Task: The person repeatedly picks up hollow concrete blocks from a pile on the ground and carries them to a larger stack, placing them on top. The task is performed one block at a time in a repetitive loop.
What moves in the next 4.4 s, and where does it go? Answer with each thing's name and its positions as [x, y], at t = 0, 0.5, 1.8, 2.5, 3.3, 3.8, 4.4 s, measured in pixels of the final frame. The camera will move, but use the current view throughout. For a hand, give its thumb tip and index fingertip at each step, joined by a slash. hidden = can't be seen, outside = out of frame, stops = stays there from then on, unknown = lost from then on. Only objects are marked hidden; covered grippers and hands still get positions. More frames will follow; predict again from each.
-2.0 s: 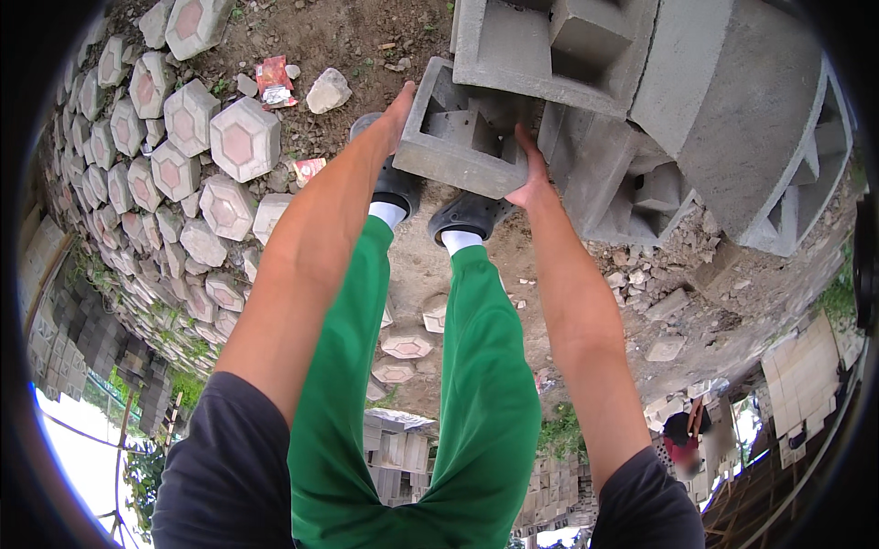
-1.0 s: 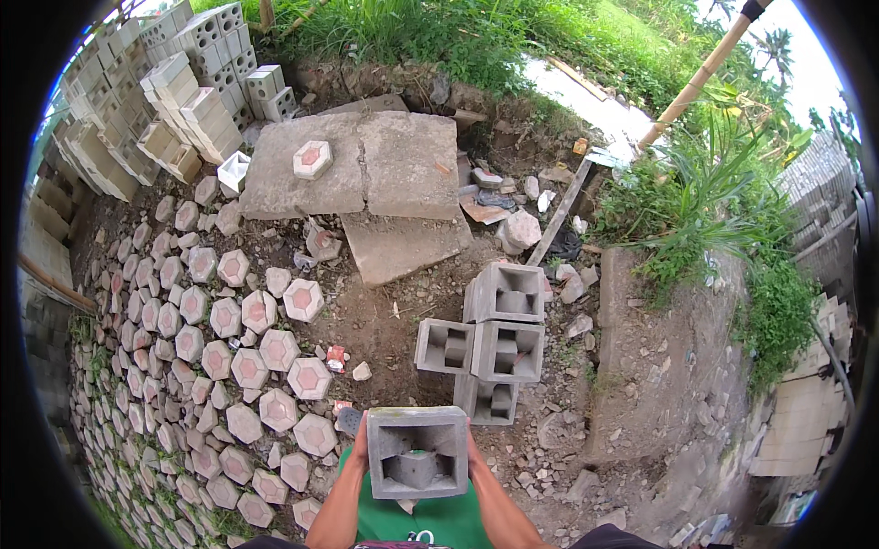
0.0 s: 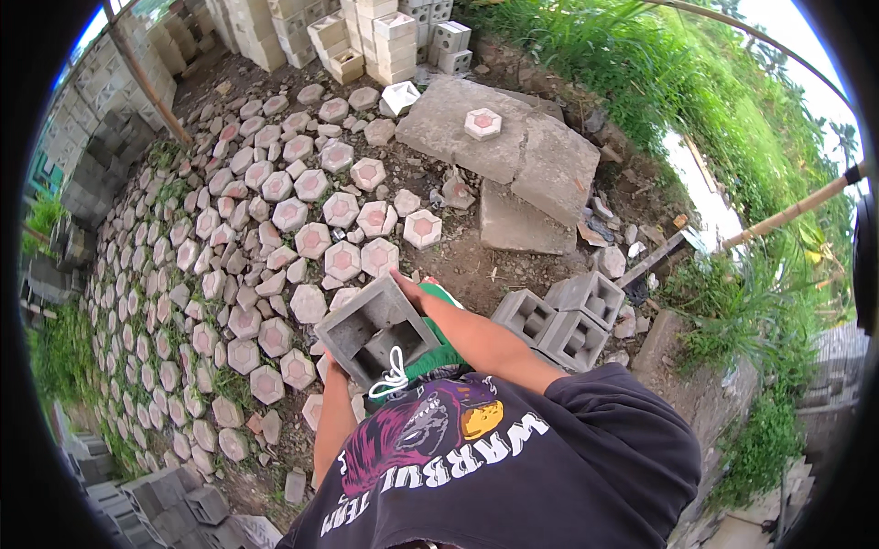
gray square hollow concrete block: [378, 334] [319, 351] [242, 296] [169, 307] [131, 278] [119, 254] [104, 265]
left hand: [326, 320]/[354, 309] [269, 366]/[284, 344] [194, 308]/[217, 296] [138, 321]/[150, 307] [112, 298]/[120, 288] [96, 266]/[109, 257] [85, 268]/[96, 262]
right hand: [396, 267]/[379, 288] [292, 288]/[295, 315] unknown

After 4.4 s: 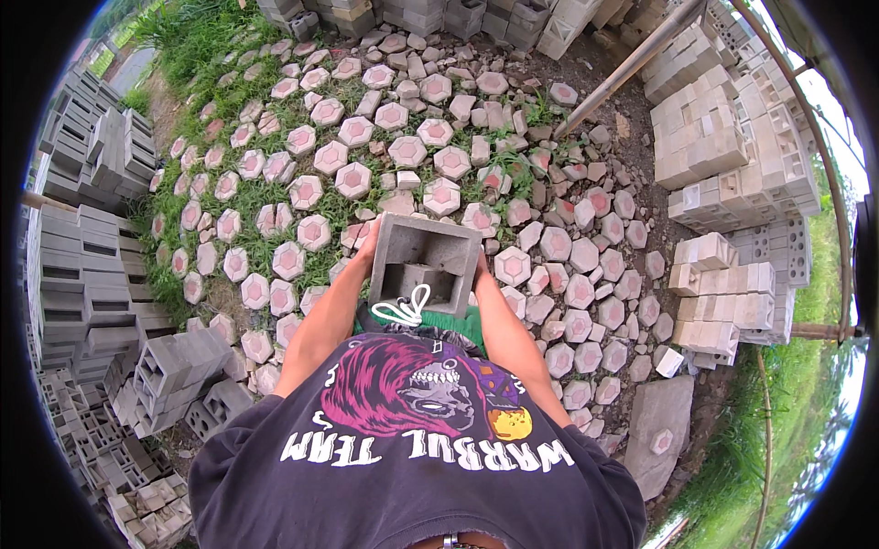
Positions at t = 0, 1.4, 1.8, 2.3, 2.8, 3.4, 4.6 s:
gray square hollow concrete block: [424, 266] [480, 57] [492, 36] outside outside outside outside
left hand: [384, 215]/[408, 227] [427, 74]/[444, 87] [463, 53]/[477, 67] [427, 13]/[444, 20] [413, 10]/[426, 16] [443, 24]/[449, 29] [453, 6]/[459, 5]
right hand: [471, 235]/[449, 237] [510, 93]/[494, 94] [513, 63]/[498, 63] [482, 21]/[471, 25] [460, 3]/[454, 11] [481, 15]/[481, 31] outside

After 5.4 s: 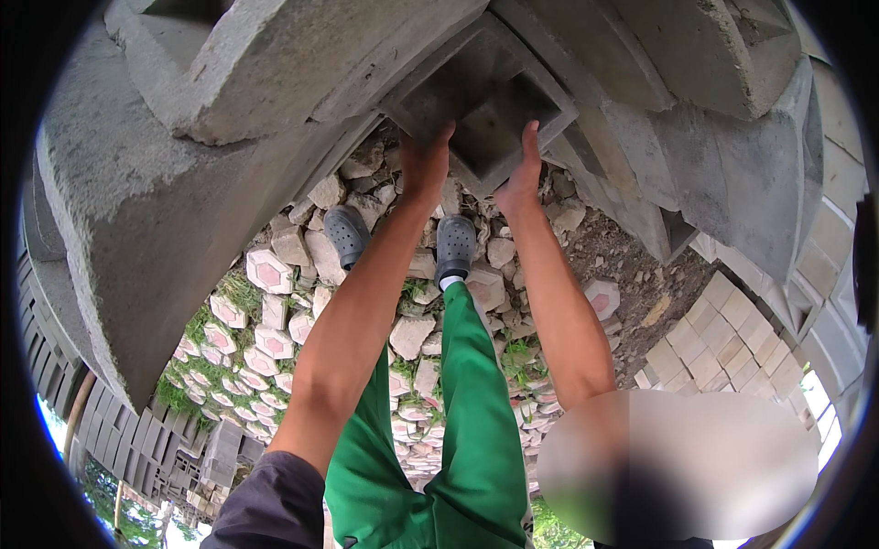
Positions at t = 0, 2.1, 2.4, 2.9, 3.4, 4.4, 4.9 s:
left hand: [448, 123]/[431, 108] [434, 126]/[423, 128] [413, 274]/[419, 282] [386, 372]/[418, 389] [346, 428]/[351, 428] [332, 515]/[338, 511] [282, 511]/[284, 506]
right hand: [536, 124]/[499, 117] [521, 143]/[501, 148] [444, 296]/[452, 295] [400, 355]/[422, 365] [381, 411]/[390, 410] [280, 502]/[278, 500] [242, 501]/[244, 496]

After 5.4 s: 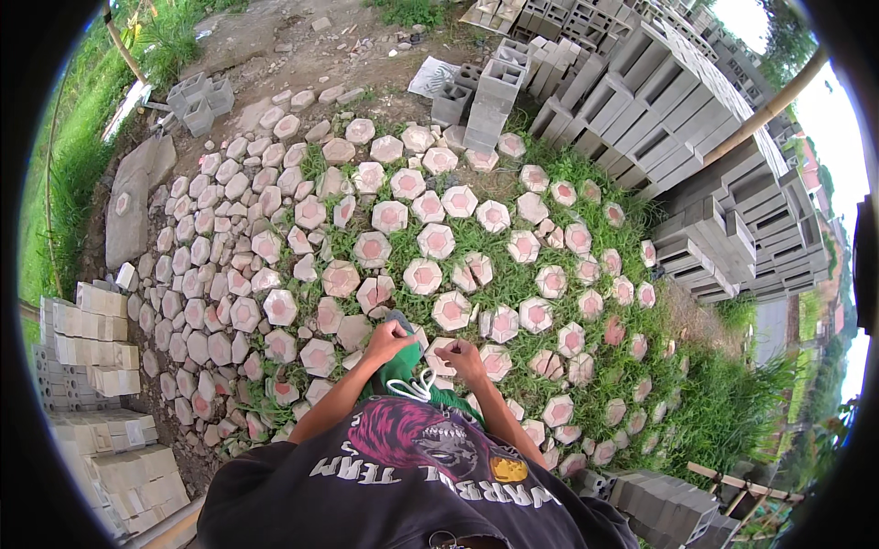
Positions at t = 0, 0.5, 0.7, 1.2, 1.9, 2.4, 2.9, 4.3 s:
left hand: [416, 338]/[401, 338] [404, 243]/[396, 258] [394, 229]/[401, 244] [391, 157]/[396, 161] [396, 92]/[396, 101] [354, 49]/[353, 59] [317, 50]/[319, 56] [231, 40]/[232, 44]
right hand: [437, 349]/[447, 353] [444, 261]/[453, 274] [422, 241]/[429, 258] [396, 176]/[401, 183] [396, 108]/[396, 112] [356, 68]/[356, 73] [316, 57]/[321, 65] [240, 31]/[242, 33]

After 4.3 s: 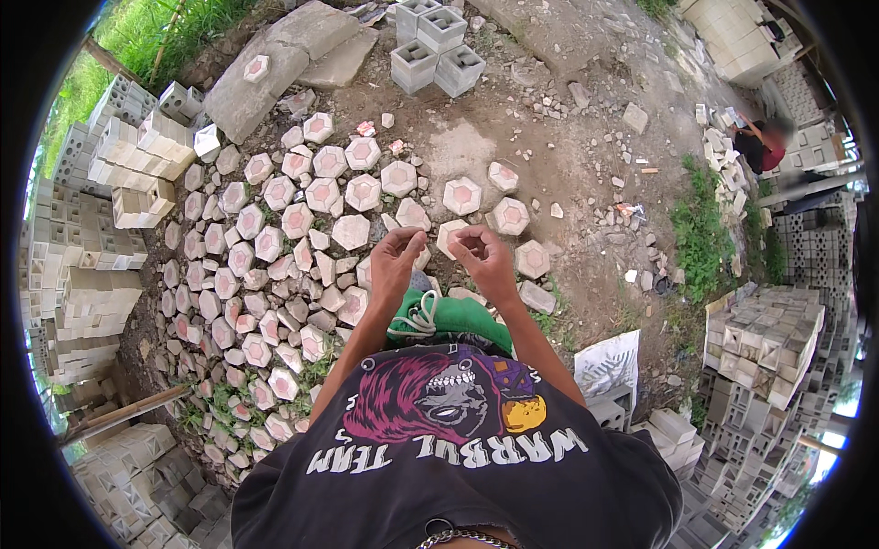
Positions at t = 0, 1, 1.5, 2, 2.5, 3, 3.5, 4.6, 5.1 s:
left hand: [422, 236]/[422, 234] [452, 105]/[456, 111] [469, 68]/[471, 61] [442, 11]/[447, 11] [396, 12]/[404, 11] outside/[390, 8] [395, 57]/[387, 60] [399, 75]/[391, 74] [392, 72]/[392, 85]
right hand: [453, 247]/[459, 239] [495, 106]/[493, 109] [505, 67]/[505, 72] [482, 15]/[486, 24] outside/[434, 4] outside/[418, 0] [428, 66]/[430, 75] [425, 84]/[433, 87] [432, 67]/[429, 76]

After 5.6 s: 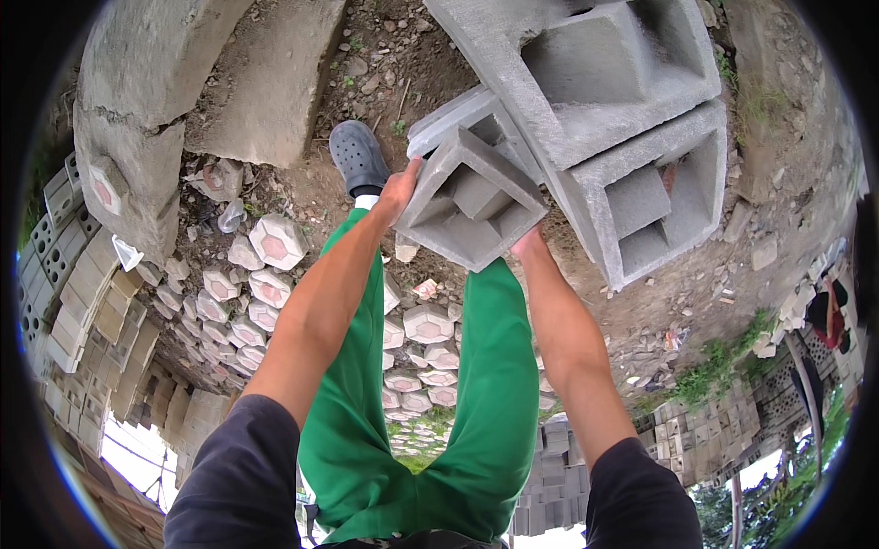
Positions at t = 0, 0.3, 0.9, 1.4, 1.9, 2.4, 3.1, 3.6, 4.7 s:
gray square hollow concrete block: [471, 200] [470, 216] [425, 451] outside [623, 527] [593, 531] [646, 497] [628, 489] [561, 515]
left hand: [418, 156]/[420, 178] [410, 178]/[415, 197] [301, 359]/[375, 327] unknown
right hand: [524, 187]/[503, 179] [527, 198]/[502, 187] [584, 415]/[518, 359] [645, 534]/[645, 499] [631, 525]/[643, 497] [565, 536]/[580, 510] [607, 522]/[622, 500] [591, 509]/[599, 491] [526, 519]/[539, 511]

